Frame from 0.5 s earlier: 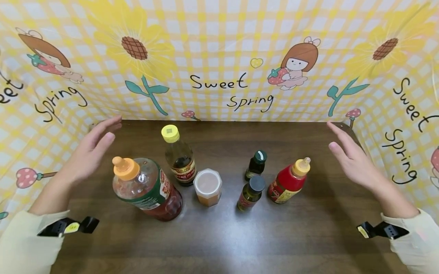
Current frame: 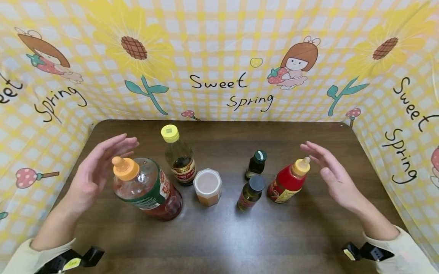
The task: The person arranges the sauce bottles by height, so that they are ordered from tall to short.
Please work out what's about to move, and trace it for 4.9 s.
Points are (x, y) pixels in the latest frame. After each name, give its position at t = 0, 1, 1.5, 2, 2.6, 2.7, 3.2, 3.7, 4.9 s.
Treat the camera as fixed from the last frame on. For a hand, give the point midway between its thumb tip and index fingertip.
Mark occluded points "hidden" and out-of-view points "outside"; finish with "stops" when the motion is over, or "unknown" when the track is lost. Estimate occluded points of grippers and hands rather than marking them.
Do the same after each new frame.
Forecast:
large chili sauce bottle with orange cap: (147, 190) (147, 189) (141, 183) (130, 150) (134, 117) (136, 113) (145, 106) (148, 104) (149, 103)
left hand: (106, 157) (140, 177) (133, 169) (119, 135) (125, 97) (127, 95) (136, 87) (141, 86) (122, 99)
right hand: (304, 153) (277, 172) stops

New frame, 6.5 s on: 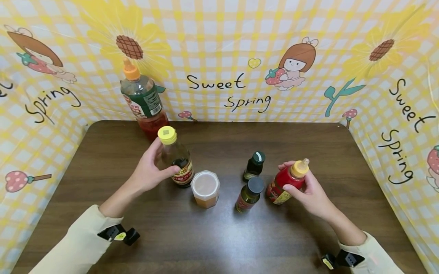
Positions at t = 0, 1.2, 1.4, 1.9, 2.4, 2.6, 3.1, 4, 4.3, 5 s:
soy sauce bottle with yellow cap: (177, 158) (177, 158) (178, 151) (184, 127) (192, 115) (195, 113) stops
red squeeze bottle with yellow label: (287, 183) (286, 184) (287, 184) (287, 183) (287, 183) (288, 183) (287, 183) (290, 174) (292, 153) (272, 121)
left hand: (171, 150) (179, 151) (180, 145) (185, 120) (193, 107) (196, 105) stops
right hand: (275, 174) (275, 174) (275, 174) (275, 174) (275, 175) (275, 174) (275, 174) (279, 164) (279, 145) (260, 111)

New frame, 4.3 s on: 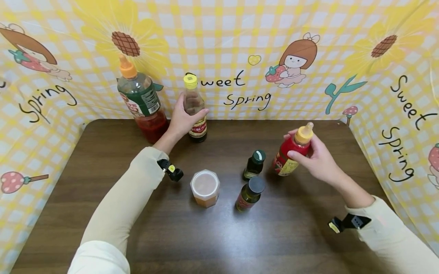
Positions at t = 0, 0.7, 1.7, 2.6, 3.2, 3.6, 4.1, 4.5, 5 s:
red squeeze bottle with yellow label: (292, 151) (272, 119) (238, 115) (231, 119) stops
right hand: (280, 143) (260, 109) (225, 104) (217, 109) (217, 111) (217, 111) (219, 109) (228, 107) (246, 118)

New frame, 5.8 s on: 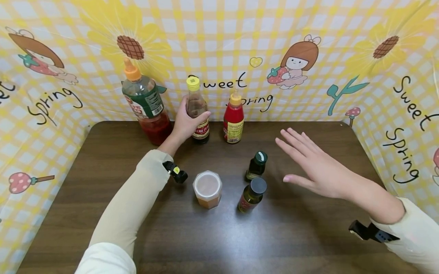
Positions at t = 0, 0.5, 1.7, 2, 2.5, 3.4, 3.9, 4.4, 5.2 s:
oil bottle with black cap and red label: (252, 196) (252, 196) (252, 196) (252, 196) (252, 196) (280, 192) (295, 176) (297, 160) (291, 137)
right hand: (270, 159) (268, 182) (236, 194) (235, 196) (235, 196) (263, 189) (278, 173) (281, 155) (277, 131)

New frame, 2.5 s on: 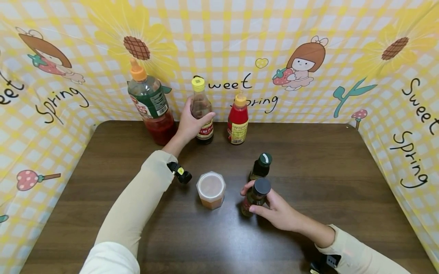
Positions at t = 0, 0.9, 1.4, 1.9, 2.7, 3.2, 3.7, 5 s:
oil bottle with black cap and red label: (256, 197) (284, 194) (299, 178) (302, 162) (296, 139) (285, 129) (274, 122) (272, 121)
right hand: (239, 197) (267, 191) (282, 175) (286, 157) (282, 132) (272, 122) (261, 116) (260, 115)

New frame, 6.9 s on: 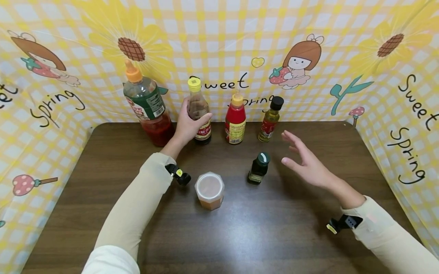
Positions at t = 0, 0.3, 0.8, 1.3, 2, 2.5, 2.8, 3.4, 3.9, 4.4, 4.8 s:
small dark green bottle: (258, 168) (258, 168) (258, 167) (258, 167) (258, 167) (265, 165) (275, 159) (291, 146) (298, 131) (296, 126) (295, 125)
right hand: (275, 145) (265, 153) (250, 160) (248, 163) (248, 162) (254, 159) (265, 152) (282, 137) (290, 123) (285, 119) (285, 117)

